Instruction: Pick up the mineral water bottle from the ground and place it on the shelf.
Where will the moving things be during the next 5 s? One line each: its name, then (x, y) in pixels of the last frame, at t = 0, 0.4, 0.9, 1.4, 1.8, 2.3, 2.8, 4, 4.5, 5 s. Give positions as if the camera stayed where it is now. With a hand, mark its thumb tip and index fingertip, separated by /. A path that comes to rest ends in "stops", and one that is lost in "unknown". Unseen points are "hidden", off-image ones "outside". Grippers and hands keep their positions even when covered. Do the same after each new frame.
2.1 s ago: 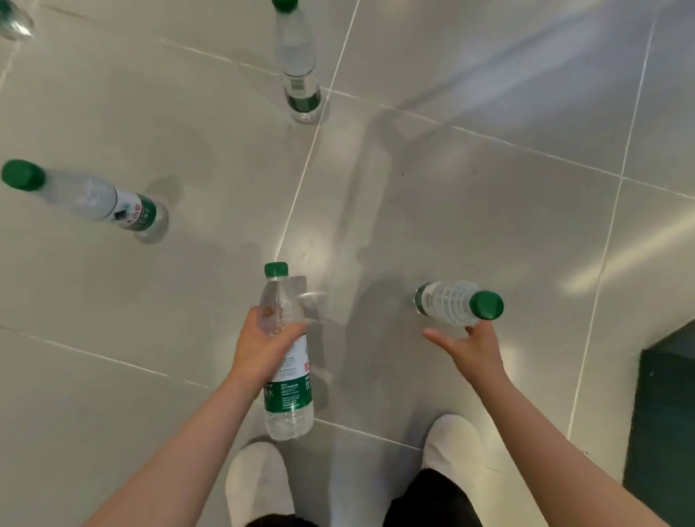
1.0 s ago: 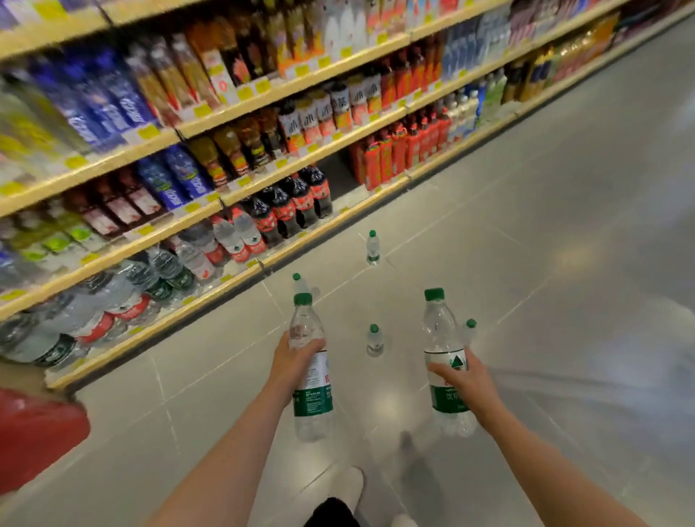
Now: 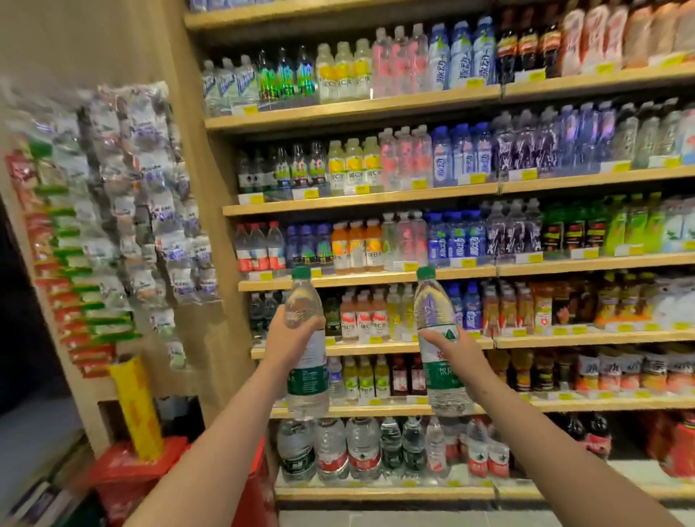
green-capped water bottle: (306, 343) (283, 268) (266, 220) (232, 164) (235, 166) (240, 172) stops
green-capped water bottle: (441, 342) (369, 258) (324, 205) (278, 178) (274, 175) (276, 172) (251, 164) (246, 174) stops
left hand: (325, 318)/(310, 309) (297, 247)/(285, 241) (277, 203)/(265, 198) (239, 155)/(225, 147) (242, 159)/(228, 151) (246, 169)/(228, 164) (239, 186)/(226, 173) (239, 200)/(239, 194) (240, 206)/(235, 194) (241, 206)/(235, 194)
right hand: (423, 324)/(447, 316) (356, 246)/(364, 243) (315, 202)/(323, 196) (272, 177)/(283, 168) (269, 175)/(280, 165) (271, 169)/(279, 160) (247, 164)/(253, 155) (240, 188)/(256, 157) (243, 194)/(229, 163) (239, 194)/(227, 169)

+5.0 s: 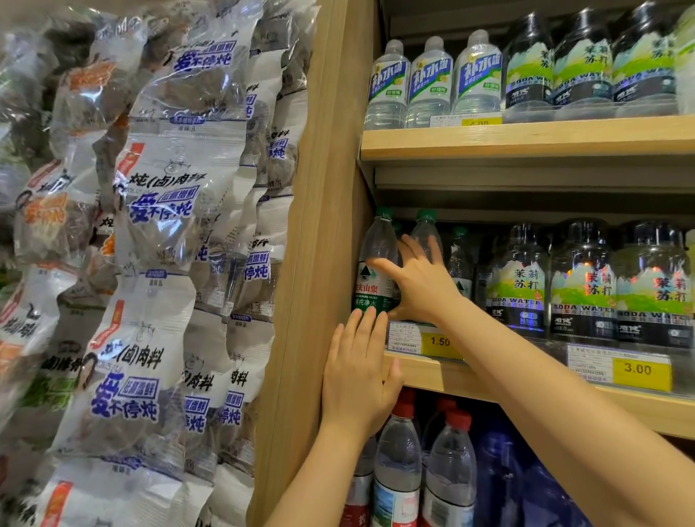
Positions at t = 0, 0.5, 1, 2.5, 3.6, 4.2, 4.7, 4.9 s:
left hand: (393, 354)/(381, 315) (393, 353)/(380, 316) (447, 348)/(434, 317) unknown
right hand: (381, 312)/(369, 250) (402, 315)/(404, 248) (503, 339)/(498, 270) unknown

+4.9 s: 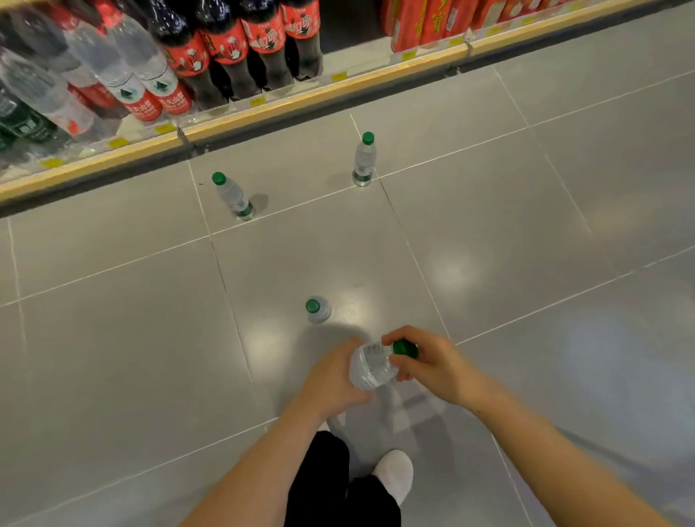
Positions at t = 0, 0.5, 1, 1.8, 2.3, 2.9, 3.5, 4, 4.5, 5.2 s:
green-capped water bottle: (377, 364) (252, 341) (252, 347) outside hidden hidden hidden hidden hidden hidden
green-capped water bottle: (317, 310) (317, 310) (316, 305) outside hidden hidden hidden hidden hidden hidden
left hand: (377, 391)/(375, 356) (263, 355)/(245, 334) (261, 349)/(244, 337) unknown
right hand: (392, 355)/(383, 345) (322, 315)/(329, 284) (306, 314)/(304, 294) unknown

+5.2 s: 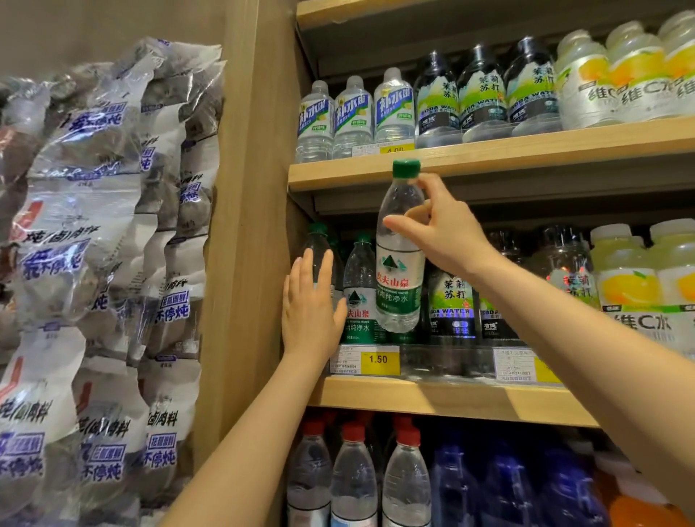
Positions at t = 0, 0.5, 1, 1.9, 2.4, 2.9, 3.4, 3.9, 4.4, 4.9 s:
green-capped water bottle: (400, 248) (391, 297) (397, 295) (395, 302) hidden hidden hidden hidden hidden hidden
left hand: (341, 294)/(324, 248) (362, 308)/(354, 269) (410, 335)/(414, 274) (541, 321)/(537, 281) unknown
right hand: (384, 216)/(401, 181) (373, 259)/(403, 227) (438, 251)/(441, 222) (670, 438)/(633, 391) unknown

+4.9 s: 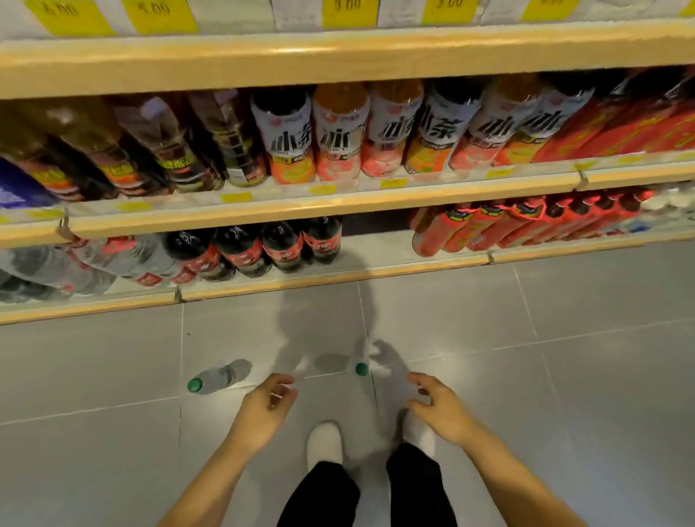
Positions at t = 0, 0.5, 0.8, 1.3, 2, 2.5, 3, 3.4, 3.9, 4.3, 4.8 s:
green-capped water bottle: (361, 360) (356, 369) (355, 376) (299, 408) (169, 460) (141, 480) outside hidden hidden hidden hidden
green-capped water bottle: (215, 379) (215, 379) (215, 379) (215, 379) (215, 379) (194, 382) outside outside hidden hidden hidden
left hand: (292, 392)/(296, 385) (327, 413)/(322, 403) (345, 418)/(319, 389) (303, 429)/(286, 416) (169, 466)/(145, 467) (139, 488)/(113, 491) outside unknown
right hand: (409, 404)/(408, 376) (359, 375)/(347, 357) (360, 368)/(352, 360) (288, 407)/(270, 384) (201, 410)/(196, 374) (177, 406)/(176, 378) outside unknown

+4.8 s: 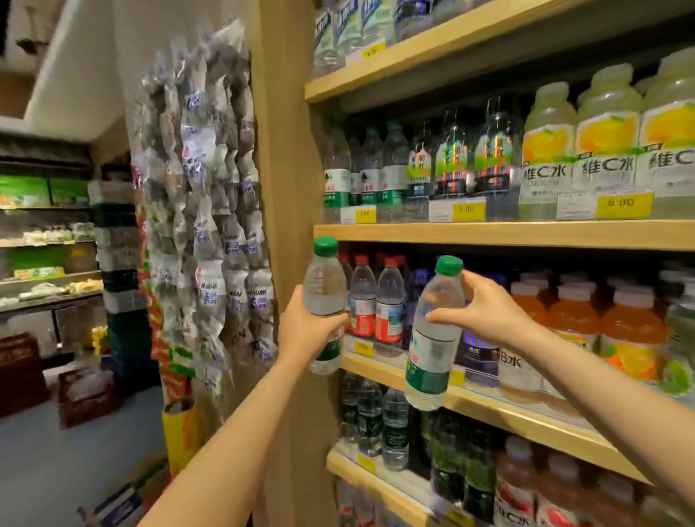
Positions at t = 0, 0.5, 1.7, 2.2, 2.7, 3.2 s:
green-capped water bottle: (325, 304) (316, 164) (358, 167) (355, 174) stops
green-capped water bottle: (435, 332) (382, 200) (386, 176) (380, 148) (370, 148) (384, 171)
left hand: (350, 310)/(325, 286) (328, 174)/(314, 153) (369, 166)/(343, 132) (344, 175)/(323, 155) (341, 208)/(330, 185) (336, 208)/(330, 186)
right hand: (423, 315)/(434, 287) (362, 172)/(379, 151) (367, 137)/(377, 120) (364, 112)/(376, 94) (349, 121)/(370, 101) (360, 142)/(392, 130)

